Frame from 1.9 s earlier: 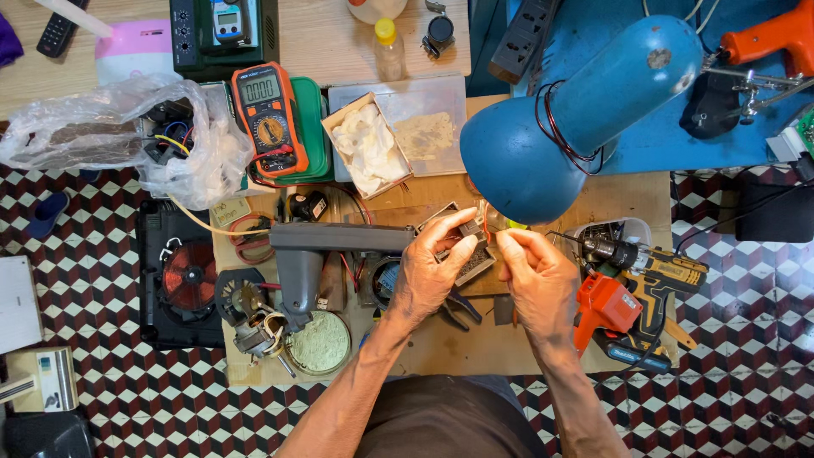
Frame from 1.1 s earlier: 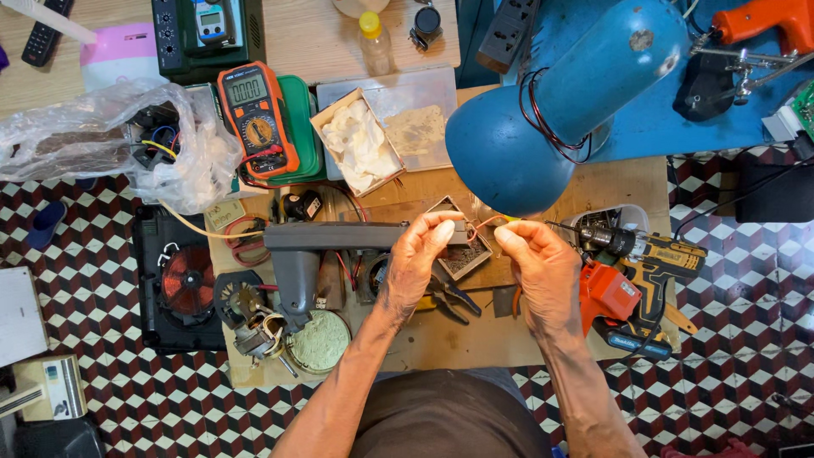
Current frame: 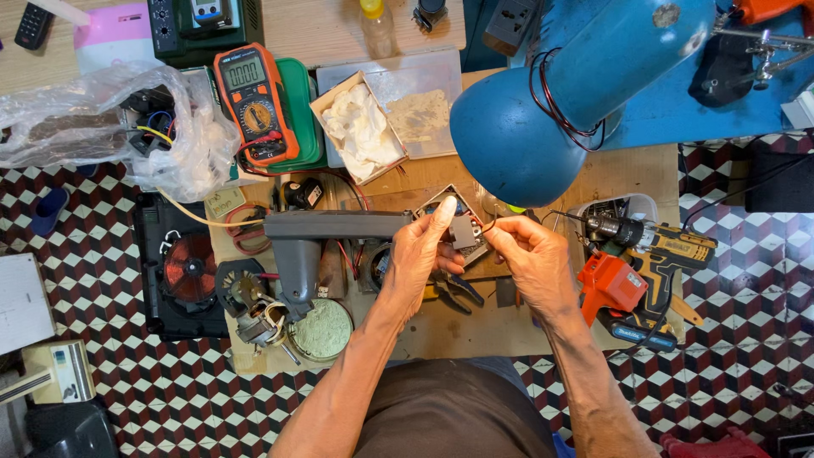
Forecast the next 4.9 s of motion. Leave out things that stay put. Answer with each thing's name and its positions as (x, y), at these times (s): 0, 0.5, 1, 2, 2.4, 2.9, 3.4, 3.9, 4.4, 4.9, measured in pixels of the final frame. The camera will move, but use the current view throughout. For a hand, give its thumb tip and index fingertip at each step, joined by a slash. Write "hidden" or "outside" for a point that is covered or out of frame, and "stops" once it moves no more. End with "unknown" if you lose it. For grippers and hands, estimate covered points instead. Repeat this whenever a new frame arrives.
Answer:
left hand: (445, 207)/(463, 223) (442, 207)/(460, 225) (447, 213)/(463, 222) (485, 243)/(478, 215) (484, 242)/(469, 211) (485, 239)/(477, 225) (483, 239)/(482, 228) (482, 237)/(484, 225) (478, 232)/(491, 218) (483, 235)/(489, 218)
right hand: (490, 231)/(485, 230) (489, 228)/(484, 228) (490, 231)/(485, 224) (492, 234)/(497, 227) (507, 234)/(495, 227) (512, 235)/(499, 236) (508, 237)/(498, 231) (494, 245)/(504, 237) (491, 242)/(499, 233) (504, 232)/(502, 225)

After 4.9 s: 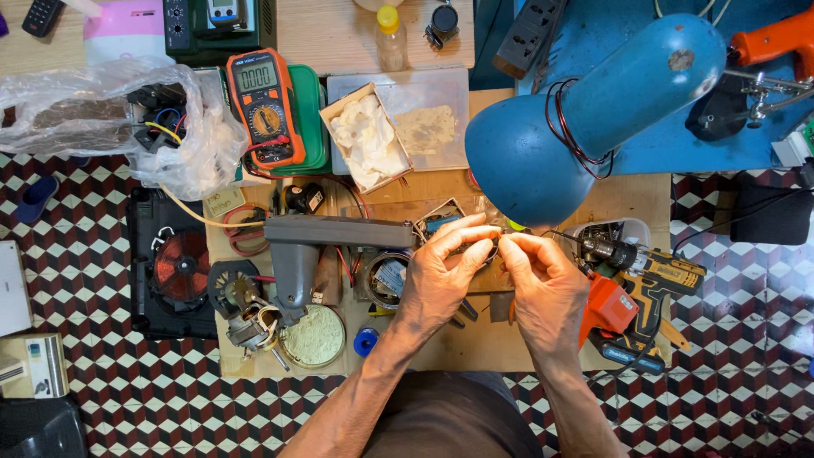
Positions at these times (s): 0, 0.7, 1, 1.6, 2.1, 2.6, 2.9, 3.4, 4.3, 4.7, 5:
small dark switch with red wire: (481, 251) (476, 251) (480, 250) (480, 257) (481, 258) (482, 254) (484, 254) (450, 259) (357, 321) (354, 332) (323, 331)
left hand: (487, 247)/(493, 231) (485, 249)/(487, 237) (472, 229)/(487, 233) (483, 251)/(487, 241) (478, 249)/(484, 240) (479, 253)/(480, 242) (482, 252)/(484, 243) (431, 276)/(437, 269) (344, 333)/(351, 329) (344, 352)/(345, 340) (316, 350)/(319, 344)
right hand: (507, 246)/(505, 239) (506, 247)/(496, 246) (511, 243)/(499, 248) (512, 249)/(500, 247) (505, 252)/(494, 249) (494, 256)/(490, 250) (495, 257)/(491, 251) (451, 280)/(458, 274) (479, 301)/(493, 289) (519, 289)/(535, 277) (536, 281)/(548, 269)

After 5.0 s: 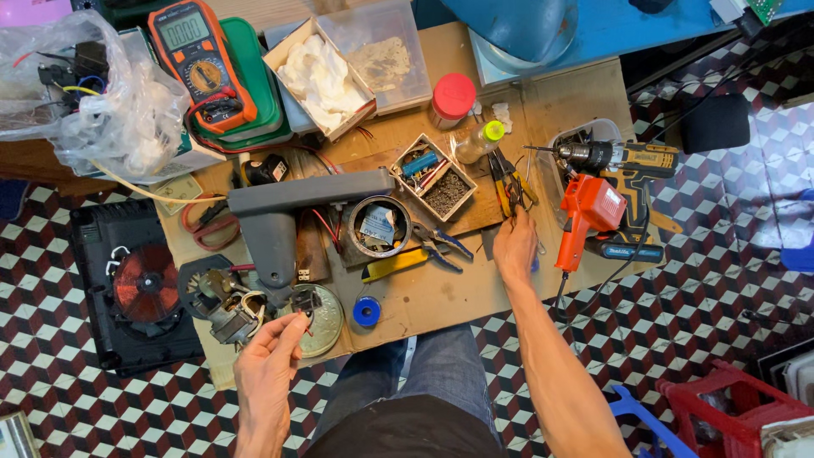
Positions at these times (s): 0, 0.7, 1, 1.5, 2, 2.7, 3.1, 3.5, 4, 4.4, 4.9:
small dark switch with red wire: (304, 302) (283, 297) (298, 305) (364, 252) (422, 192) (425, 144) (422, 135) (417, 131) (425, 137) (436, 143) (438, 143)
yellow utility knife: (397, 263) (397, 263) (394, 272) (412, 304) (499, 312) (463, 162) (461, 162) (467, 177) (468, 184) (471, 180) (470, 175)
left hand: (300, 321)/(303, 318) (279, 317)/(283, 314) (295, 322)/(298, 320) (371, 278)/(377, 268) (410, 209)/(417, 199) (430, 169)/(430, 159) (428, 161)/(425, 146) (425, 160)/(423, 143) (437, 165)/(433, 150) (442, 163)/(443, 156) (440, 164)/(438, 159)
right hand: (510, 220)/(518, 206) (445, 273)/(456, 249) (399, 265)/(401, 278) (419, 283)/(415, 281) (482, 279)/(472, 252) (450, 190)/(443, 151) (454, 187)/(443, 156) (456, 189)/(442, 160) (458, 187)/(450, 159) (472, 174)/(451, 152) (464, 187)/(455, 160)

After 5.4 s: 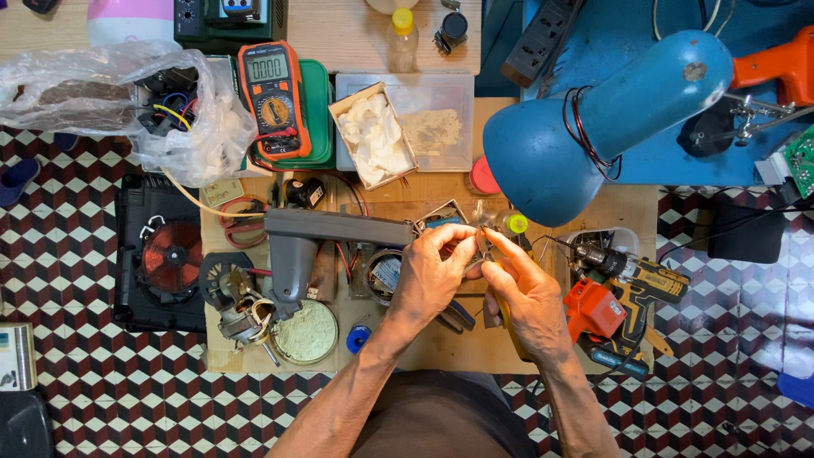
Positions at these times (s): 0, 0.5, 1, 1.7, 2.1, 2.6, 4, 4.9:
small dark switch with red wire: (481, 244) (479, 227) (480, 230) (490, 245) (485, 260) (482, 261) hidden (470, 243)
yellow utility knife: (505, 309) (501, 310) (514, 314) (504, 312) (506, 327) (503, 326) (492, 323) (492, 323)
left hand: (474, 239)/(475, 235) (475, 246)/(474, 241) (475, 246)/(478, 246) (477, 250)/(478, 250) (475, 255)/(473, 252) (479, 256)/(476, 250) (489, 281)/(488, 270) (491, 247)/(494, 237)
right hand: (489, 269)/(487, 232) (490, 269)/(487, 238) (516, 269)/(499, 242) (499, 289)/(503, 248) (493, 283)/(487, 249) (490, 280)/(486, 247) (500, 271)/(492, 266) (516, 245)/(505, 240)

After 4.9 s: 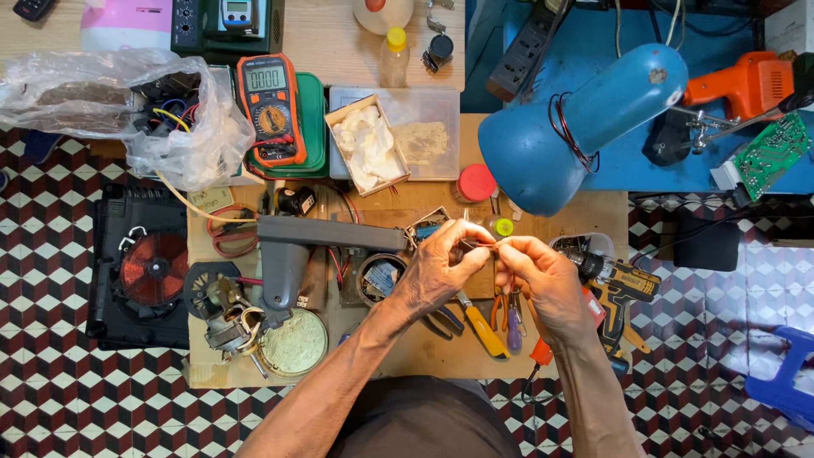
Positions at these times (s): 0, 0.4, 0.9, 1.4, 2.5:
right hand: (508, 250)/(496, 247) (506, 238)/(501, 227) (503, 243)/(503, 235) (493, 248)/(498, 233) (508, 244)/(496, 250)

